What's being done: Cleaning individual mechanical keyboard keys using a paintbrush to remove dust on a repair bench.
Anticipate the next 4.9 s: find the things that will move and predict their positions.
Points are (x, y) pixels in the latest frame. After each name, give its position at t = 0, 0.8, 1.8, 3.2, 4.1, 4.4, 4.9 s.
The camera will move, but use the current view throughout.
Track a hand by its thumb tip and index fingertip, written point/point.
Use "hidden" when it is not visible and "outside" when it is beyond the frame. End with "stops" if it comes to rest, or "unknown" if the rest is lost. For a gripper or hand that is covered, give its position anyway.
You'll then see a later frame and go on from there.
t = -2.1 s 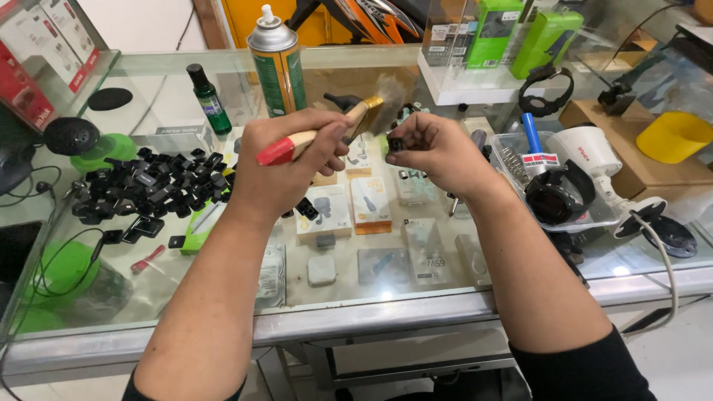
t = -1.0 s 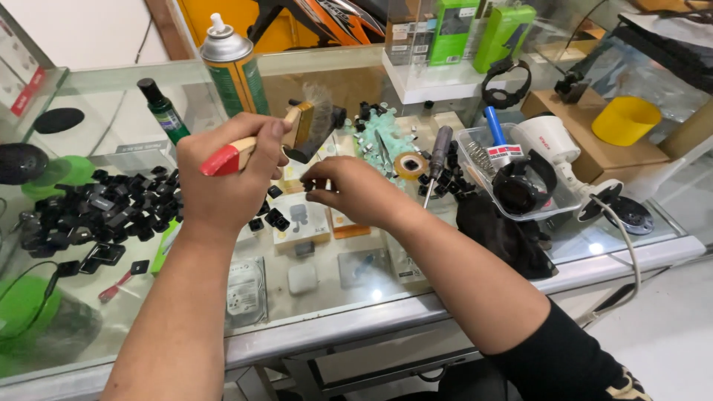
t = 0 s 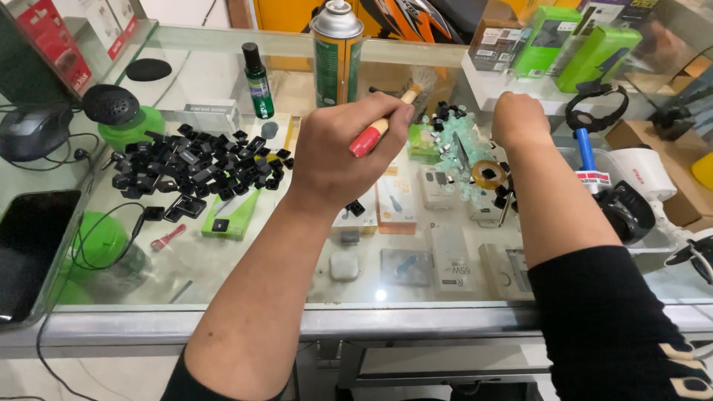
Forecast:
paintbrush with red-tipped wooden handle: (392, 114) (416, 130) (400, 122) (400, 128) (409, 136) (413, 135) (398, 114)
black keycap: hidden (457, 132) (451, 133) (454, 130) (462, 134) (465, 129) (471, 126)
left hand: (406, 103)/(407, 119) (434, 123)/(431, 114) (410, 112)/(411, 106) (404, 121)/(409, 118) (421, 128)/(429, 125) (425, 128)/(429, 125) (399, 102)/(407, 103)
right hand: (507, 121)/(510, 121) (456, 130)/(447, 111) (457, 136)/(450, 119) (456, 132)/(448, 115) (449, 140)/(443, 128) (451, 131)/(445, 121) (466, 121)/(472, 121)

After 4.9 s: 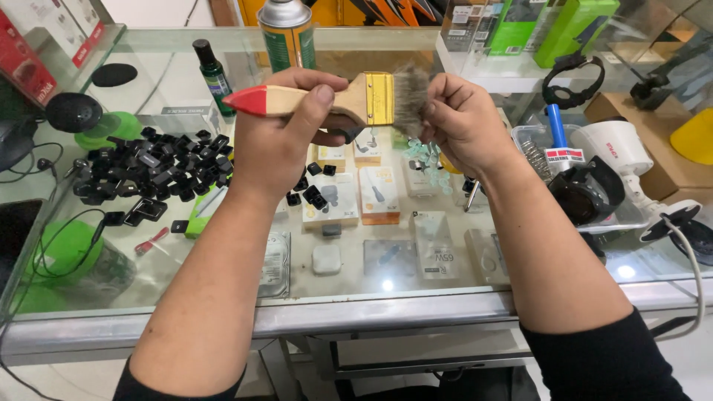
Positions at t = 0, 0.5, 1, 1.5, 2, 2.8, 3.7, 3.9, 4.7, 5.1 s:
paintbrush with red-tipped wooden handle: (332, 101) (303, 88) (317, 97) (320, 96) (317, 96) (309, 96) (315, 98) (312, 98) (343, 110) (353, 125)
gray-handled screwdriver: (472, 193) (472, 193) (472, 193) (493, 147) (492, 94) (471, 99) hidden hidden (507, 105) (507, 105)
black keycap: (428, 109) (355, 173) (334, 183) stops
black keycap: hidden hidden hidden hidden hidden hidden hidden (425, 85) (410, 109) (408, 105)
left hand: (328, 88)/(343, 89) (303, 74)/(309, 70) (320, 86)/(325, 81) (324, 86)/(330, 81) (322, 87)/(326, 81) (315, 86)/(320, 79) (321, 91)/(326, 84) (319, 88)/(325, 85) (346, 99)/(361, 95) (360, 123)/(365, 123)
right hand: (420, 104)/(427, 104) (354, 177)/(352, 171) (482, 165)/(476, 159) (477, 198)/(489, 173) (504, 98)/(502, 97) (537, 117)/(527, 130) (429, 85)/(428, 99) (426, 87)/(425, 86) (391, 117)/(389, 101) (409, 111)/(424, 74)

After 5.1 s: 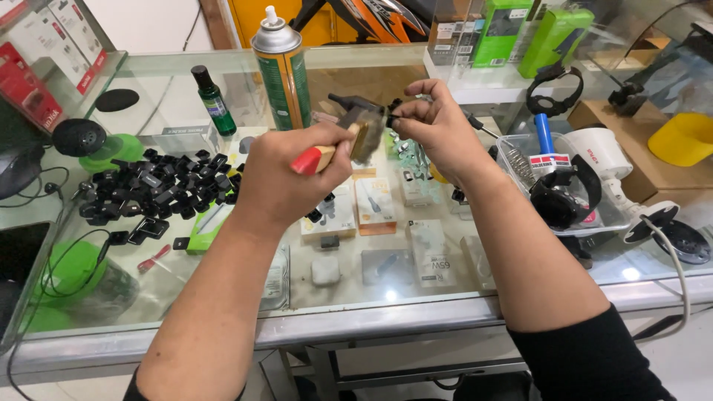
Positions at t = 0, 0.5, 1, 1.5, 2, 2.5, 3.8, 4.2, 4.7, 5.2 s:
paintbrush with red-tipped wooden handle: (340, 143) (367, 157) (378, 161) (348, 129) (374, 154) (382, 147) (349, 134) (319, 119) (335, 135) (353, 136)
black keycap: (393, 120) (390, 120) (391, 118) (396, 113) (395, 103) (405, 113) (398, 119) (383, 116) (401, 124) (394, 121)
left hand: (346, 140)/(351, 140) (371, 156)/(367, 160) (381, 162)/(381, 161) (359, 133)/(358, 125) (377, 155)/(379, 149) (389, 154)/(391, 139) (351, 129)/(364, 125) (318, 110)/(328, 102) (342, 128)/(350, 126) (360, 132)/(363, 126)
right hand: (395, 125)/(408, 91) (393, 126)/(407, 92) (394, 127)/(406, 96) (398, 120)/(390, 102) (394, 109)/(394, 95) (397, 113)/(396, 101) (389, 129)/(381, 112) (388, 126)/(381, 100) stops

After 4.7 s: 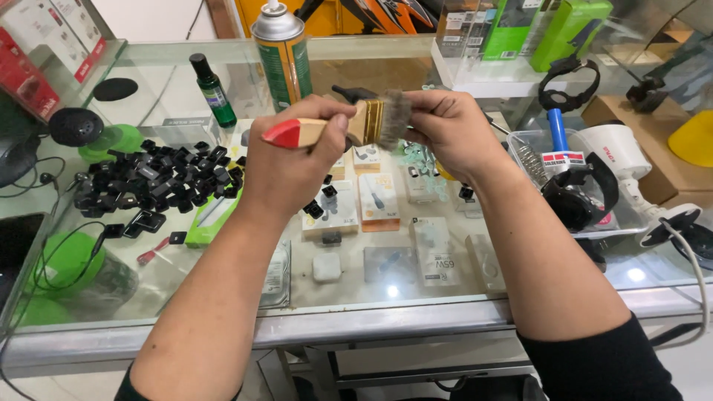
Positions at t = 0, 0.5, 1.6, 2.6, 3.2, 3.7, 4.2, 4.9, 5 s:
paintbrush with red-tipped wooden handle: (338, 126) (356, 127) (313, 101) hidden hidden (288, 108) (304, 105) (334, 105) (327, 110)
black keycap: (408, 116) (400, 113) (394, 121) hidden hidden hidden hidden hidden hidden
black keycap: hidden hidden hidden hidden hidden hidden (474, 183) (408, 122) (410, 125)
left hand: (345, 119)/(353, 116) (363, 123)/(367, 117) (311, 93)/(318, 93) unknown
right hand: (399, 113)/(385, 94) (396, 118)/(388, 96) (398, 130)/(381, 111) unknown

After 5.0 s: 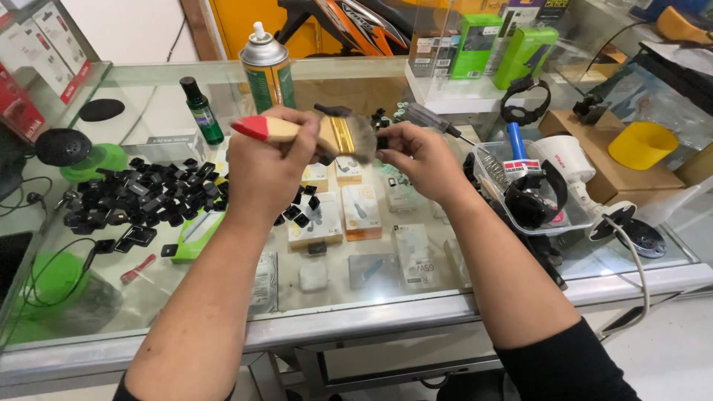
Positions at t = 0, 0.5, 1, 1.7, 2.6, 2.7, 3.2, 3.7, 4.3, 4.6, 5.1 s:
black keycap: (382, 143) (374, 156) (368, 150) (371, 153) (376, 153) (374, 150) (373, 158) (385, 153) (383, 143) (389, 140) (382, 142)
left hand: (311, 122)/(313, 123) (307, 126)/(310, 132) (310, 129)/(311, 132) (304, 127)/(307, 132) (304, 125)/(310, 131) (304, 124)/(309, 130) (307, 125)/(311, 130) (327, 132)/(329, 129) (308, 122)/(310, 125) (302, 117)/(303, 121) (309, 121)/(310, 125)
right hand: (384, 154)/(379, 134) (370, 163)/(367, 150) (372, 160)/(364, 145) (375, 158)/(360, 149) (375, 162)/(365, 140) (374, 159)/(367, 136) (379, 163)/(364, 156) (379, 157)/(365, 149) (386, 154)/(379, 142) (381, 148)/(380, 141) (379, 156)/(378, 115)

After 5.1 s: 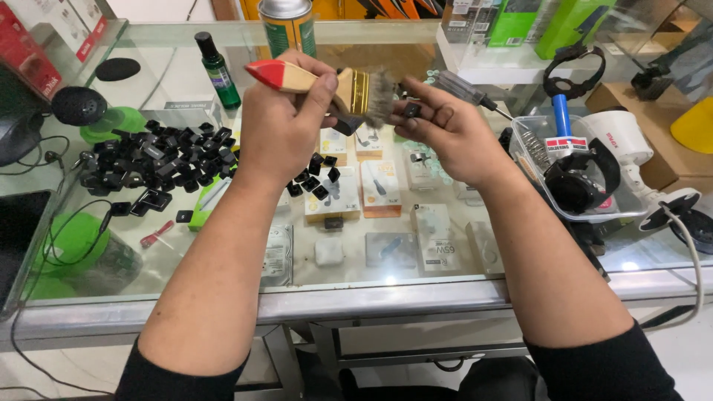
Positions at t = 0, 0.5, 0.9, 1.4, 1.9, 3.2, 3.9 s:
paintbrush with red-tipped wooden handle: (323, 87) (308, 78) (245, 51) (246, 58) (263, 66) (306, 84) (317, 97)
black keycap: (330, 160) (330, 160) (292, 160) hidden hidden hidden hidden
black keycap: (333, 174) (333, 174) (298, 175) hidden hidden hidden hidden
black keycap: (411, 110) (350, 162) hidden hidden hidden hidden hidden
small bunch of black keycaps: (310, 180) (310, 180) (283, 177) hidden hidden hidden hidden
left hand: (334, 79)/(335, 84) (312, 65)/(313, 70) (255, 39)/(258, 39) (251, 50)/(254, 50) (268, 54)/(267, 57) (321, 78)/(322, 84) (326, 90)/(329, 93)
right hand: (407, 126)/(408, 80) (344, 169)/(351, 167) (274, 200)/(295, 135) (274, 176)/(271, 151) (465, 127)/(454, 126) (391, 120)/(375, 124) (389, 123)/(375, 130)

